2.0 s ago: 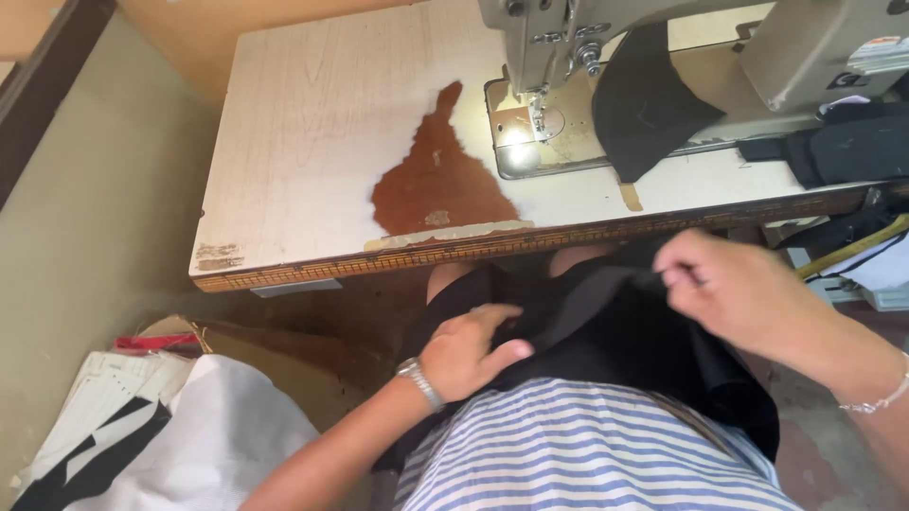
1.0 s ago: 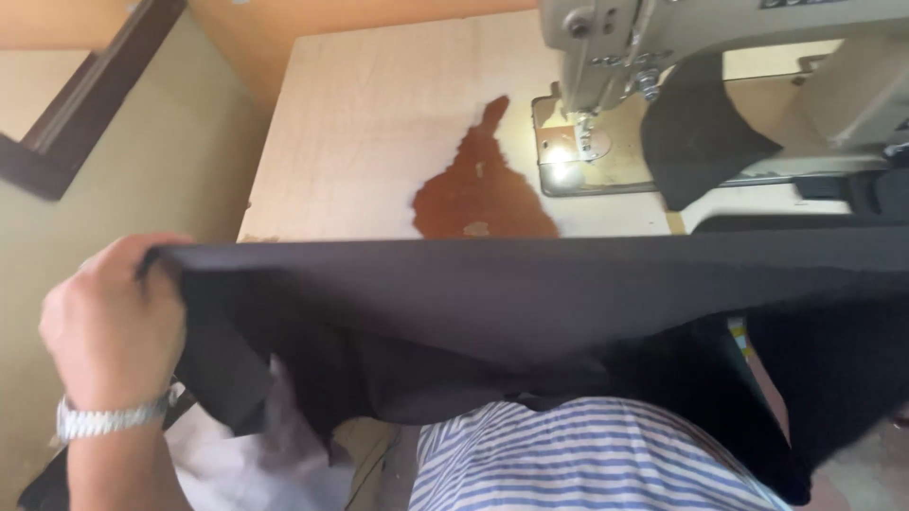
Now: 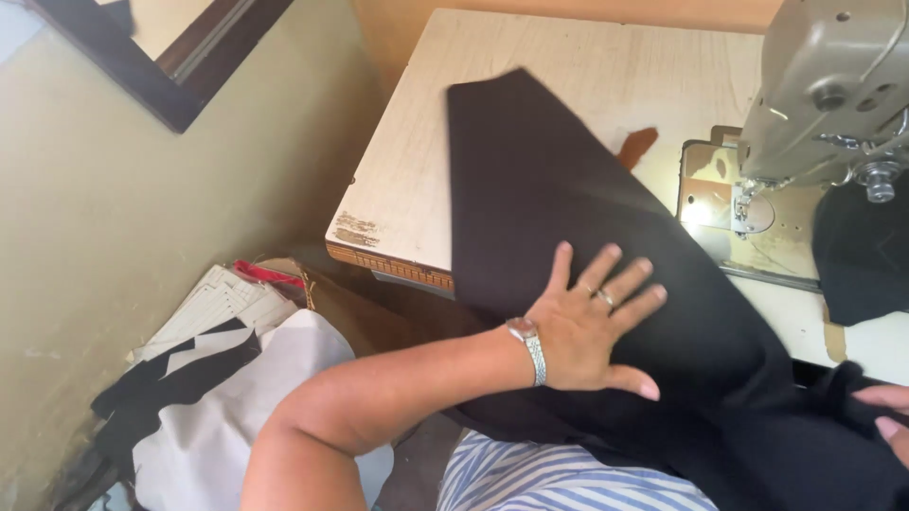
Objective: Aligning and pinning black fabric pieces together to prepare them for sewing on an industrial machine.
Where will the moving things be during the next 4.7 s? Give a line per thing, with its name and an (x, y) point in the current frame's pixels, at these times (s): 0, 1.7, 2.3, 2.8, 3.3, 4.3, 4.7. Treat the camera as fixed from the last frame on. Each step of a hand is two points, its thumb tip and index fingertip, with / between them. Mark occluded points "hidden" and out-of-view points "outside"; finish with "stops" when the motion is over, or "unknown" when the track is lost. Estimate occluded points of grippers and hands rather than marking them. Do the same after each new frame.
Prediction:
large black trouser fabric panel: (582, 255) (587, 251) (591, 222) (592, 216) (554, 219) stops
small curved black fabric piece: (866, 253) (866, 253) (866, 253) (832, 290) (764, 363) (454, 195) (453, 197)
left hand: (654, 368)/(652, 277) (502, 94)/outside (541, 180)/(543, 130) (602, 281)/(584, 208) (569, 406)/(572, 259) (427, 231)/(392, 200) (409, 223)/(383, 198)
right hand: (873, 419)/(847, 395) (850, 450)/(844, 413) outside unknown

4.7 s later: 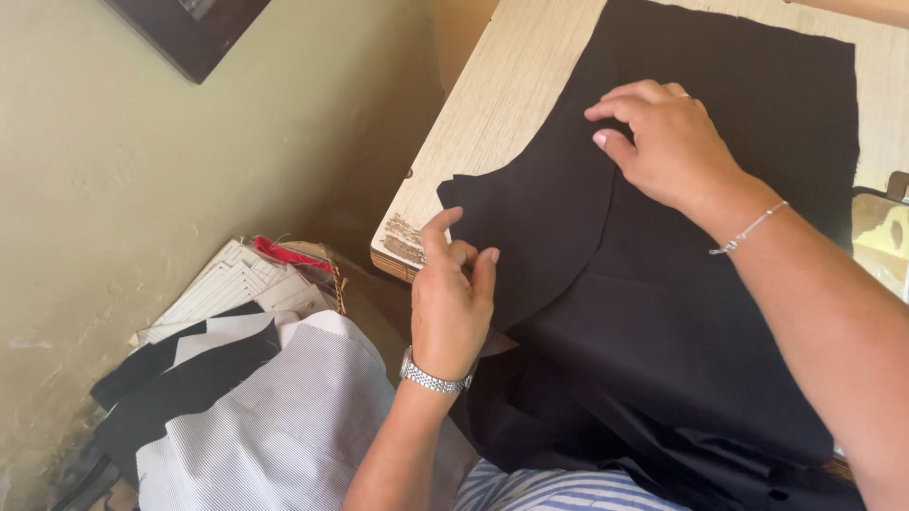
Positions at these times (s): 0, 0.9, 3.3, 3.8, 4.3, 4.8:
large black trouser fabric panel: (682, 263) (682, 263) (658, 283) (533, 291) (526, 260) (627, 274)
small curved black fabric piece: (537, 216) (521, 199) (526, 219) (514, 184) (616, 178) (717, 240)
left hand: (486, 253)/(454, 214) (488, 314)/(501, 306) (590, 401)/(588, 395) (284, 314)/(273, 258) unknown
right hand: (604, 136)/(592, 120) (566, 263)/(550, 234) outside/(859, 400) (630, 309)/(629, 273) (629, 392)/(674, 307) (818, 449)/(836, 392)

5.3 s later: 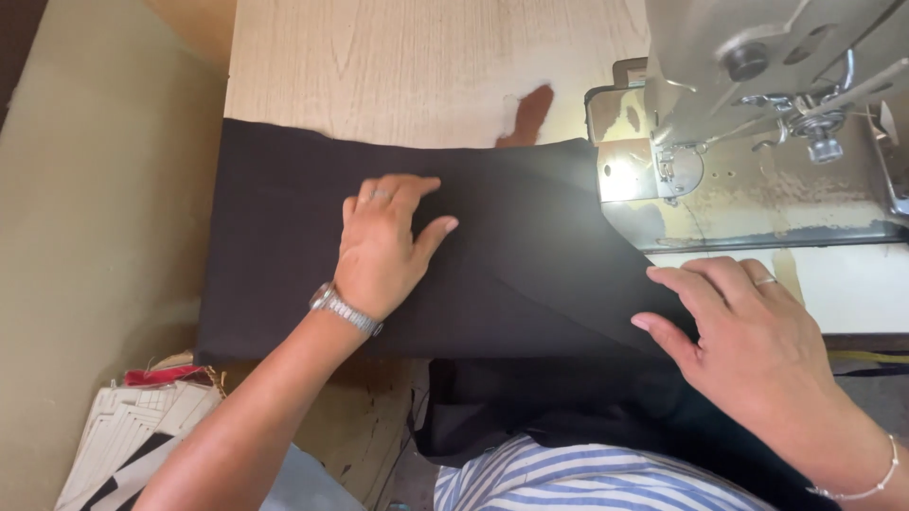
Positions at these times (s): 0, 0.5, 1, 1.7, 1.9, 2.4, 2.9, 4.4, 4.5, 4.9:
large black trouser fabric panel: (426, 263) (420, 276) (404, 275) (407, 275) (408, 274) (415, 267) (420, 264) (420, 289) stops
small curved black fabric piece: (554, 234) (532, 236) (508, 239) (507, 236) (506, 235) (511, 233) (509, 233) (531, 241) stops
left hand: (453, 226)/(434, 187) (464, 175)/(435, 143) (417, 176)/(407, 176) (415, 177)/(405, 165) (417, 177)/(404, 164) (413, 174)/(404, 164) (414, 172)/(402, 161) (415, 171)/(403, 165) (415, 170)/(402, 166) (402, 177)/(397, 154)
right hand: (645, 322)/(662, 275) (645, 332)/(668, 277) (627, 329)/(655, 282) (673, 298)/(653, 287) (669, 298)/(649, 285) (671, 305)/(657, 287) (703, 329)/(673, 299) (709, 344)/(690, 315) stops

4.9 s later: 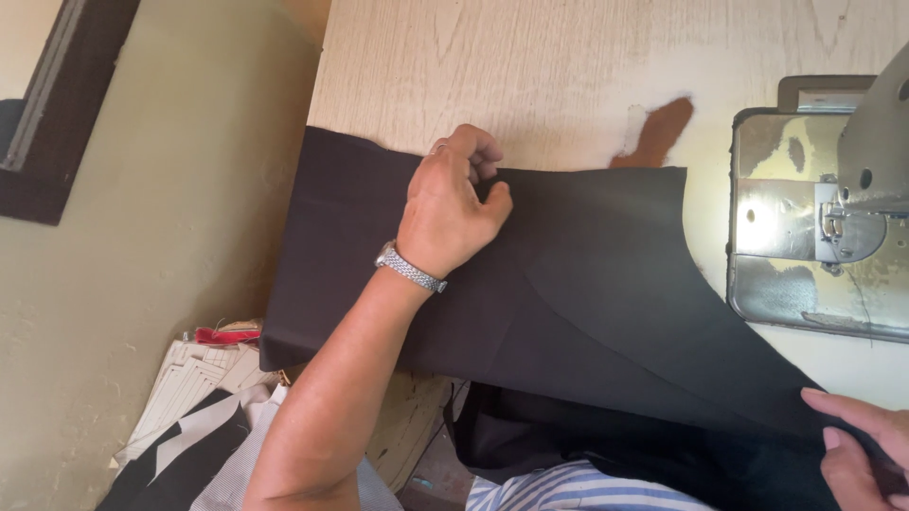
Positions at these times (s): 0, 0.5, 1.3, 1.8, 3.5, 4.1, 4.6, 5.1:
large black trouser fabric panel: (490, 301) (491, 302) (577, 306) (582, 312) (732, 328) (732, 328) (534, 338) (512, 311)
small curved black fabric piece: (625, 273) (627, 273) (664, 264) (664, 267) (775, 269) (775, 269) (652, 298) (616, 267)
straight sewing pin: hidden hidden hidden hidden hidden hidden (792, 398) (624, 198)
left hand: (496, 189)/(496, 164) (490, 183)/(492, 166) (614, 300)/(574, 199) (613, 298)/(574, 200) unknown
right hand: (827, 438)/(807, 393) (822, 438)/(806, 392) (838, 435)/(858, 394) (871, 428)/(854, 419) outside outside (892, 432)/(832, 411) (648, 222)/(635, 211)

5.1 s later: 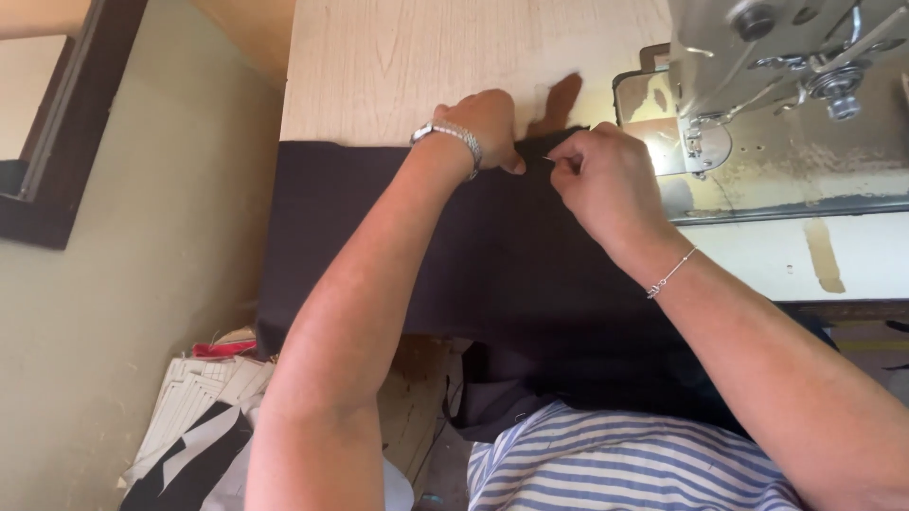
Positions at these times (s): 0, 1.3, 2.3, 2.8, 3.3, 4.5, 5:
large black trouser fabric panel: (469, 255) (482, 255) (482, 255) (482, 255) (473, 251) (448, 252) (443, 253)
small curved black fabric piece: (540, 199) (559, 196) (559, 196) (559, 196) (544, 198) (534, 207) (524, 199)
straight sewing pin: (547, 158) hidden (529, 154) stops
left hand: (521, 173)/(500, 144) (548, 195)/(550, 155) (625, 314)/(633, 237) (682, 343)/(673, 268) (660, 293)/(648, 290) (640, 315)/(626, 284) (593, 275)/(588, 256)
right hand: (563, 167)/(552, 160) (591, 201)/(583, 181) outside unknown

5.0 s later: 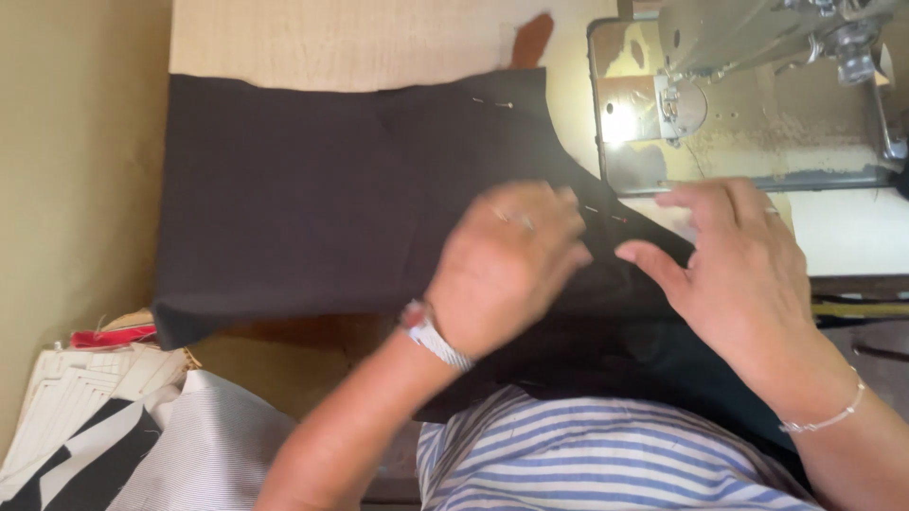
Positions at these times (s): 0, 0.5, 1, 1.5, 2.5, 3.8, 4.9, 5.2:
large black trouser fabric panel: (398, 213) (419, 231) (399, 280) (395, 283) (425, 253) (463, 237) (441, 231) (435, 236)
small curved black fabric piece: (497, 149) (519, 183) (473, 238) (469, 236) (474, 193) (465, 94) (459, 125) (452, 127)
left hand: (574, 241)/(568, 219) (453, 133)/(470, 109) (420, 212)/(421, 234) (393, 205)/(401, 239) (417, 180)/(389, 164) (544, 199)/(543, 149) (595, 177)/(619, 197) (590, 180)/(617, 199)
right hand: (625, 245)/(664, 199) (665, 262)/(663, 247) (677, 242)/(650, 259) (695, 239)/(647, 253) (687, 238)/(699, 235) (707, 162)/(702, 160) (676, 155)/(667, 146) (726, 143)/(696, 138)

